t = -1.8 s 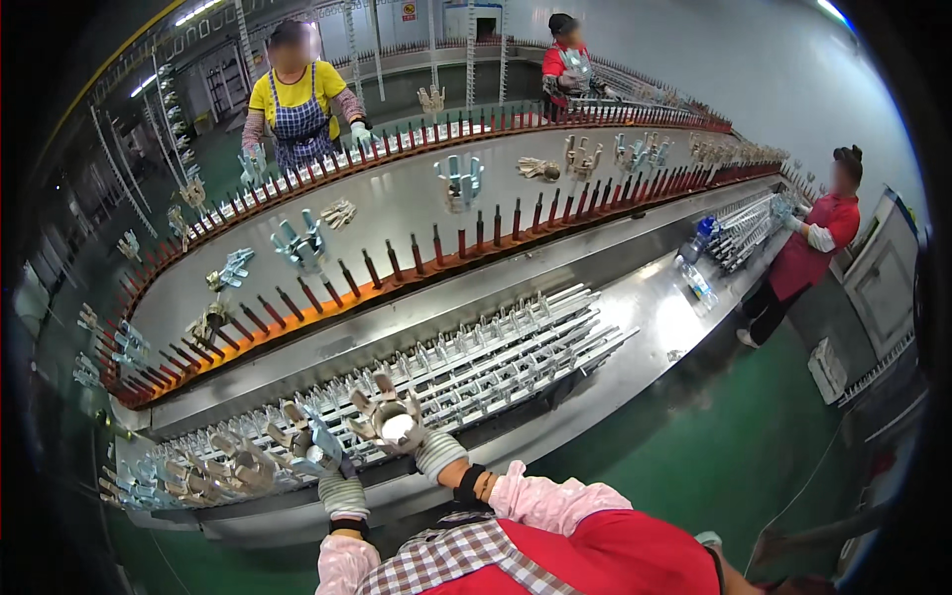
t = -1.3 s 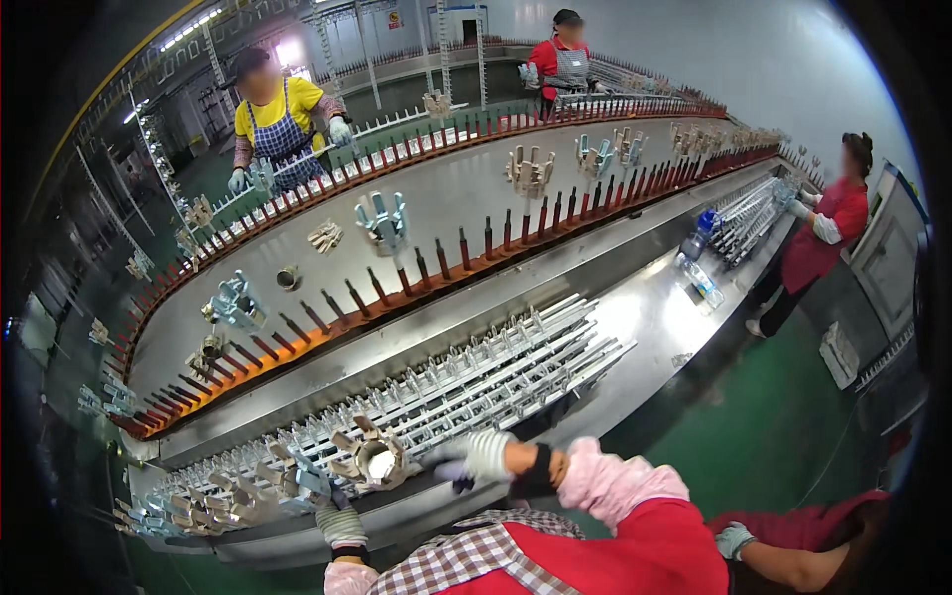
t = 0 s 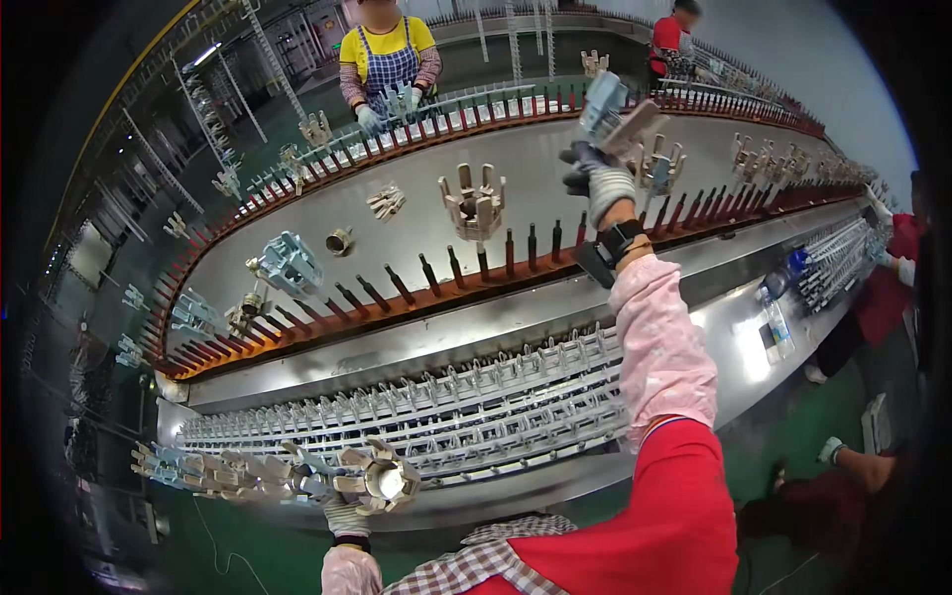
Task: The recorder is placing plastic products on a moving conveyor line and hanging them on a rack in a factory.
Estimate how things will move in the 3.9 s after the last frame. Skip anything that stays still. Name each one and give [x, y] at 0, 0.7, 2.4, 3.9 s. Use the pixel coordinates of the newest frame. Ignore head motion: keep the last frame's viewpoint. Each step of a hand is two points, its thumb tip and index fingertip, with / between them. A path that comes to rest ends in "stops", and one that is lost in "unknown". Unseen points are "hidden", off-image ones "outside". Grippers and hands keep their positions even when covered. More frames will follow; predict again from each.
long white pegged rack: [379, 483] [447, 470] [549, 449] [715, 380]
beige pronged plastic cluster: [379, 477] [466, 435] [503, 445] [694, 346]
blue and beige pronged cluster: [617, 116] [684, 308] [618, 410] [773, 293]
beige pronged plastic cluster: hidden hidden [751, 175] [818, 256]
blue pronged plastic cluster: [312, 475] [362, 450] [442, 440] [668, 352]
beige pronged plastic cluster: [260, 477] [287, 463] [379, 444] [654, 366]
left hand: [338, 481]/[339, 475] [402, 470]/[395, 455] [462, 479]/[458, 465] [694, 364]/[671, 366]
right hand: [581, 144]/[569, 150] [621, 350]/[619, 342] [735, 202]/[737, 195] [818, 276]/[812, 278]

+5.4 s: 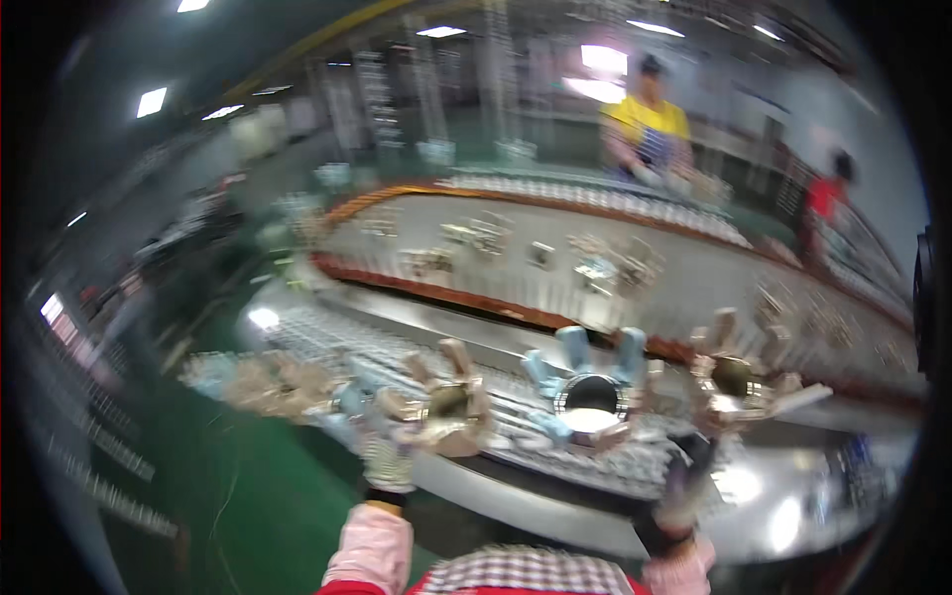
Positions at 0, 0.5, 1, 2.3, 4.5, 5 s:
long white pegged rack: [476, 443] [239, 528] hidden [772, 577] hidden hidden
long white pegged rack: hidden hidden hidden hidden [123, 571] [117, 548]
beige pronged plastic cluster: [443, 405] [157, 544] hidden [797, 500] hidden hidden
blue and beige pronged cluster: [591, 390] [71, 454] hidden [843, 379] hidden hidden
beige pronged plastic cluster: [736, 375] hidden hidden [866, 117] hidden hidden
blue pronged plastic cluster: [354, 402] [229, 582] hidden hidden hidden hidden
beige pronged plastic cluster: [295, 390] outside hidden hidden hidden hidden
left hand: [413, 440]/[409, 428] [280, 545]/[284, 545] unknown
right hand: [677, 460]/[706, 435] [656, 453]/[645, 428] [608, 558]/[591, 532] unknown

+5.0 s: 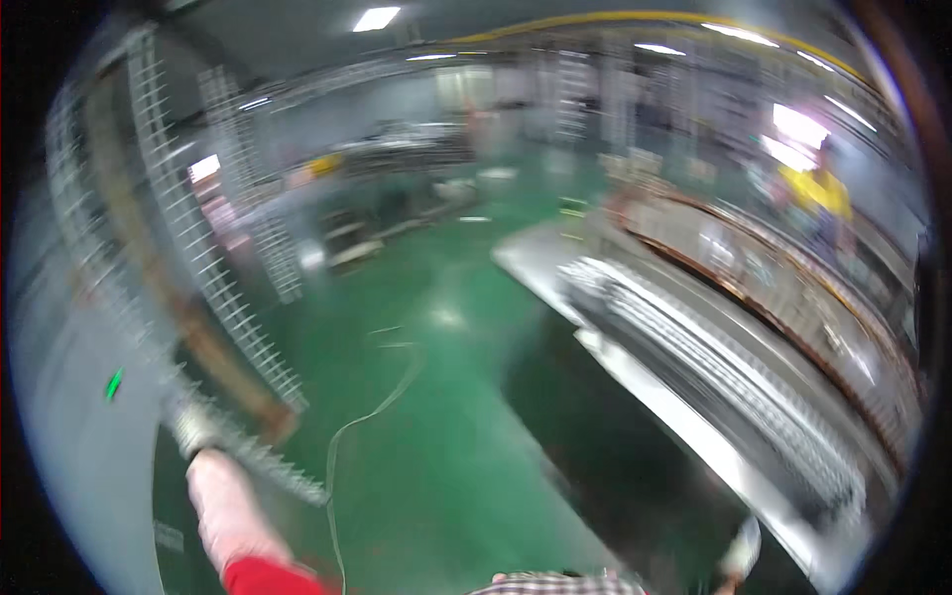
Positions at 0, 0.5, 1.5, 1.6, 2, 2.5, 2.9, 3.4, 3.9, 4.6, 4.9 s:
long white pegged rack: [164, 379] [238, 363] [733, 345] [736, 344] [736, 378] [722, 377] [702, 376] [698, 311] stops
beige pronged plastic cluster: hidden hidden hidden hidden hidden [710, 194] [661, 173] [634, 138] [663, 188] [604, 184] [632, 231]
beige pronged plastic cluster: hidden hidden hidden hidden hidden hidden [807, 265] [807, 265] [768, 249] [781, 266] [754, 312]
left hand: [192, 410]/[184, 401] [247, 330]/[225, 307] [652, 296]/[666, 278] [662, 282]/[677, 270] [667, 315]/[679, 305] [691, 330]/[696, 319] [647, 213]/[643, 211] [635, 163]/[636, 166] [666, 227]/[667, 235] [604, 225]/[602, 228] [641, 271]/[638, 271]
right hand: [740, 520]/[750, 509] [677, 421]/[681, 404] [804, 367]/[794, 364] [803, 371]/[795, 371] [801, 399]/[792, 394] [802, 427]/[794, 422] [821, 418]/[822, 424] [783, 282]/[786, 286] [761, 257]/[763, 263] [746, 243]/[742, 247] [724, 291]/[723, 298]

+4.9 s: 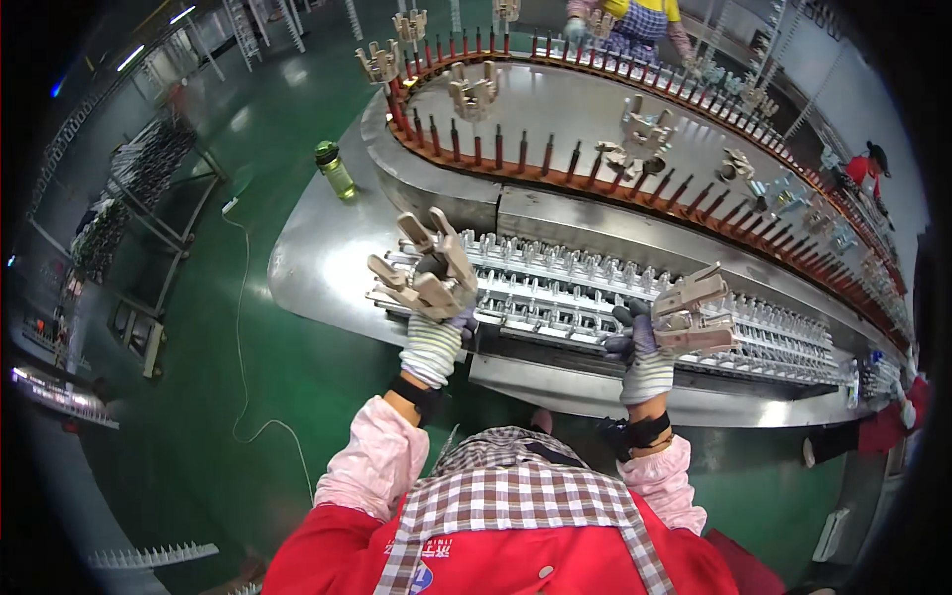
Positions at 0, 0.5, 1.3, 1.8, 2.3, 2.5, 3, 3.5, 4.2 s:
long white pegged rack: [588, 345] [590, 340] [639, 352] [631, 368] [645, 370] [650, 360] [655, 356] [660, 359] [659, 384]
beige pronged plastic cluster: [425, 271] [494, 277] [511, 282] [520, 298] [542, 301] [551, 295] [548, 295] [554, 304] [527, 313]
beige pronged plastic cluster: [690, 315] [679, 319] [624, 312] [597, 327] [600, 330] [606, 318] [615, 304] [592, 307] [537, 332]
beige pronged plastic cluster: hidden hidden [777, 170] [735, 164] [770, 186] [785, 236] [731, 331] [715, 332] [615, 355]
blue pronged plastic cluster: hidden hidden hidden hidden hidden hidden [875, 262] [875, 262] [818, 213]
left hand: [471, 306]/[465, 302] [496, 308]/[501, 297] [499, 323]/[499, 312] [496, 320]/[495, 306] [504, 326]/[500, 308] [519, 323]/[511, 311] [528, 324]/[512, 312] [531, 326]/[514, 315] [496, 365]/[488, 367]
right hand: [643, 317]/[634, 304] [630, 321]/[624, 313] [630, 351]/[629, 339] [713, 197]/[724, 194] [740, 196]/[724, 196] [755, 254]/[737, 251] [704, 354]/[703, 343] [724, 373]/[716, 361] [784, 207]/[779, 207]

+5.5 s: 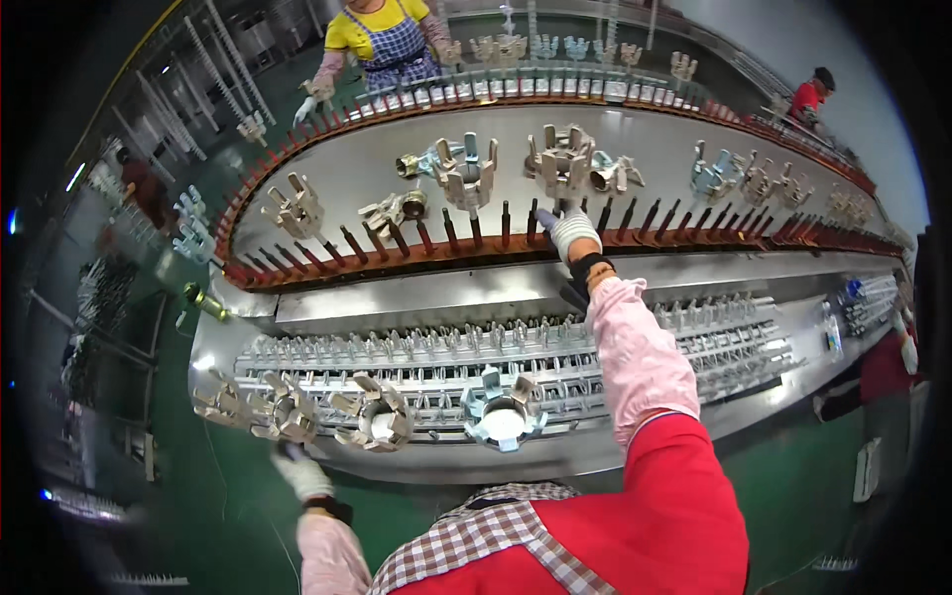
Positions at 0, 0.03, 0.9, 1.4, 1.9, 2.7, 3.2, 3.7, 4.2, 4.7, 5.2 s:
long white pegged rack: [469, 437] [469, 437] [514, 419] [536, 419] [566, 434] [583, 416] [607, 425] [648, 412] [714, 385] [738, 365] [780, 338]
beige pronged plastic cluster: [223, 399] [223, 399] [227, 435] [256, 448] [372, 434] [398, 449] [444, 410] [578, 375] [766, 354] [808, 291] [857, 287]
beige pronged plastic cluster: [284, 409] [284, 409] [286, 417] [316, 432] [413, 428] [438, 432] [476, 416] [585, 387] [740, 361] [775, 304] [830, 297]
beige pronged plastic cluster: [373, 415] [373, 415] [371, 399] [391, 413] [448, 424] [467, 417] [498, 417] [587, 392] [715, 361] [748, 316] [807, 301]
blue pronged plastic cluster: [503, 411] [503, 411] [500, 380] [505, 393] [522, 414] [536, 398] [544, 411] [605, 395] [700, 359] [730, 317] [787, 308]
beige pronged plastic cluster: [561, 161] [565, 159] [654, 377] [655, 387] [654, 392] [653, 376] [636, 398] [667, 392] [728, 349] [743, 318] [775, 318]
beige pronged plastic cluster: hidden hidden [734, 176] [734, 176] [739, 137] [755, 353] [702, 384] [718, 381] [755, 338] [764, 314] [774, 314]
beige pronged plastic cluster: hidden hidden hidden hidden hidden [827, 199] [802, 194] [836, 206] [880, 262] [859, 284] [855, 276]
left hand: [290, 442]/[279, 436] [310, 447]/[299, 440] [524, 434]/[512, 429] [542, 432]/[525, 429] [572, 430]/[548, 429] [585, 411]/[563, 404] [586, 423]/[569, 431] [628, 414]/[614, 419] [706, 375]/[687, 392] [729, 353]/[713, 362] [783, 360]/[782, 351]
right hand: [546, 214]/[562, 202] [545, 207]/[560, 201] [631, 410]/[624, 399] [698, 285]/[694, 273] [680, 175]/[668, 172] [749, 385]/[742, 375] [783, 226]/[782, 222] [809, 211]/[797, 213] [846, 283]/[835, 287] [828, 317]/[824, 312] [825, 319]/[817, 317]

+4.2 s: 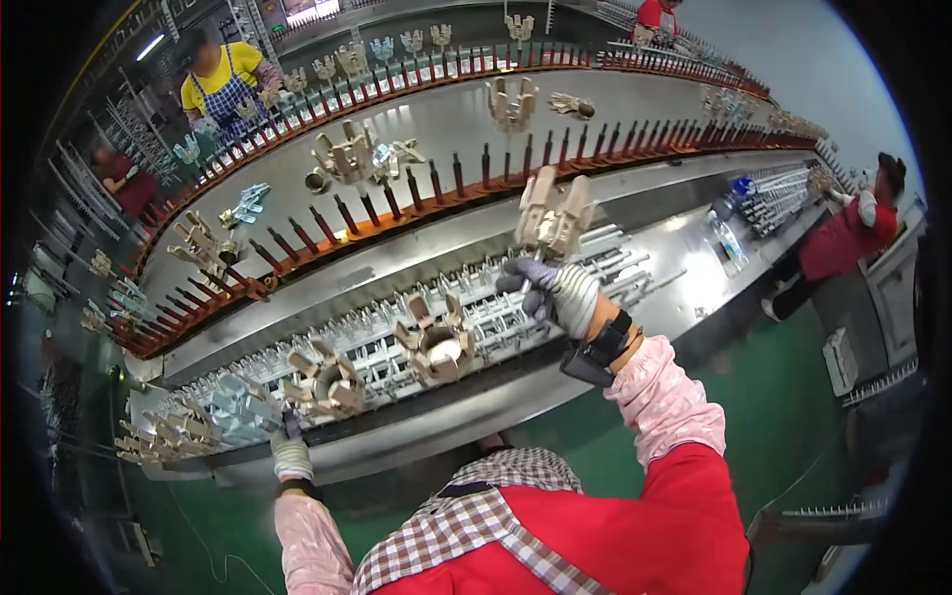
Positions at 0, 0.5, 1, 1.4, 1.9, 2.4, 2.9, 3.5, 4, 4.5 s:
long white pegged rack: [372, 402] [419, 373] [456, 343] [492, 335] [493, 361] [520, 364] [573, 331] [692, 244] [702, 230] [703, 226]
beige pronged plastic cluster: [138, 443] [140, 413] [150, 415] [199, 335] [209, 353] [234, 349] [260, 298] outside [764, 40] [763, 79]
beige pronged plastic cluster: [164, 437] [173, 403] [188, 402] [241, 338] [244, 360] [279, 356] [323, 309] [722, 60] [741, 90] [743, 113]
beige pronged plastic cluster: [192, 427] [215, 391] [228, 385] hidden hidden hidden hidden hidden hidden hidden
blue pronged plastic cluster: [242, 409] [280, 364] [281, 368] [306, 330] [302, 360] [342, 358] [414, 309] [702, 130] [718, 136] [726, 143]
beige pronged plastic cluster: [326, 381] [372, 333] [355, 349] [380, 322] [371, 357] [416, 357] [490, 308] [691, 176] [704, 168] [710, 175]
beige pronged plastic cluster: [437, 339] [484, 294] [446, 310] [439, 321] [431, 357] [464, 360] [523, 312] [658, 214] [675, 203] [678, 205]
beige pronged plastic cluster: [555, 216] [630, 232] [616, 219] [571, 258] [548, 311] [579, 310] [637, 256] [739, 169] stops
blue pronged plastic cluster: hidden hidden [712, 78] [712, 78] [700, 84] [702, 80] [761, 97] [808, 120] [797, 131] [772, 157]
left hand: [288, 412]/[295, 422] [323, 386]/[326, 391] [408, 391]/[376, 388] [466, 355]/[434, 339] [430, 366]/[415, 354] [468, 359]/[445, 358] [556, 335]/[533, 324] [716, 264]/[708, 224] [726, 244]/[719, 210] [719, 220]/[710, 207]
right hand: [527, 259]/[513, 268] [604, 283]/[602, 273] [593, 288]/[584, 284] [666, 215]/[648, 210] [687, 119]/[687, 116] [674, 90]/[671, 95] [728, 129]/[718, 134] [776, 165]/[763, 171] [766, 169]/[759, 171] [750, 202]/[743, 200]

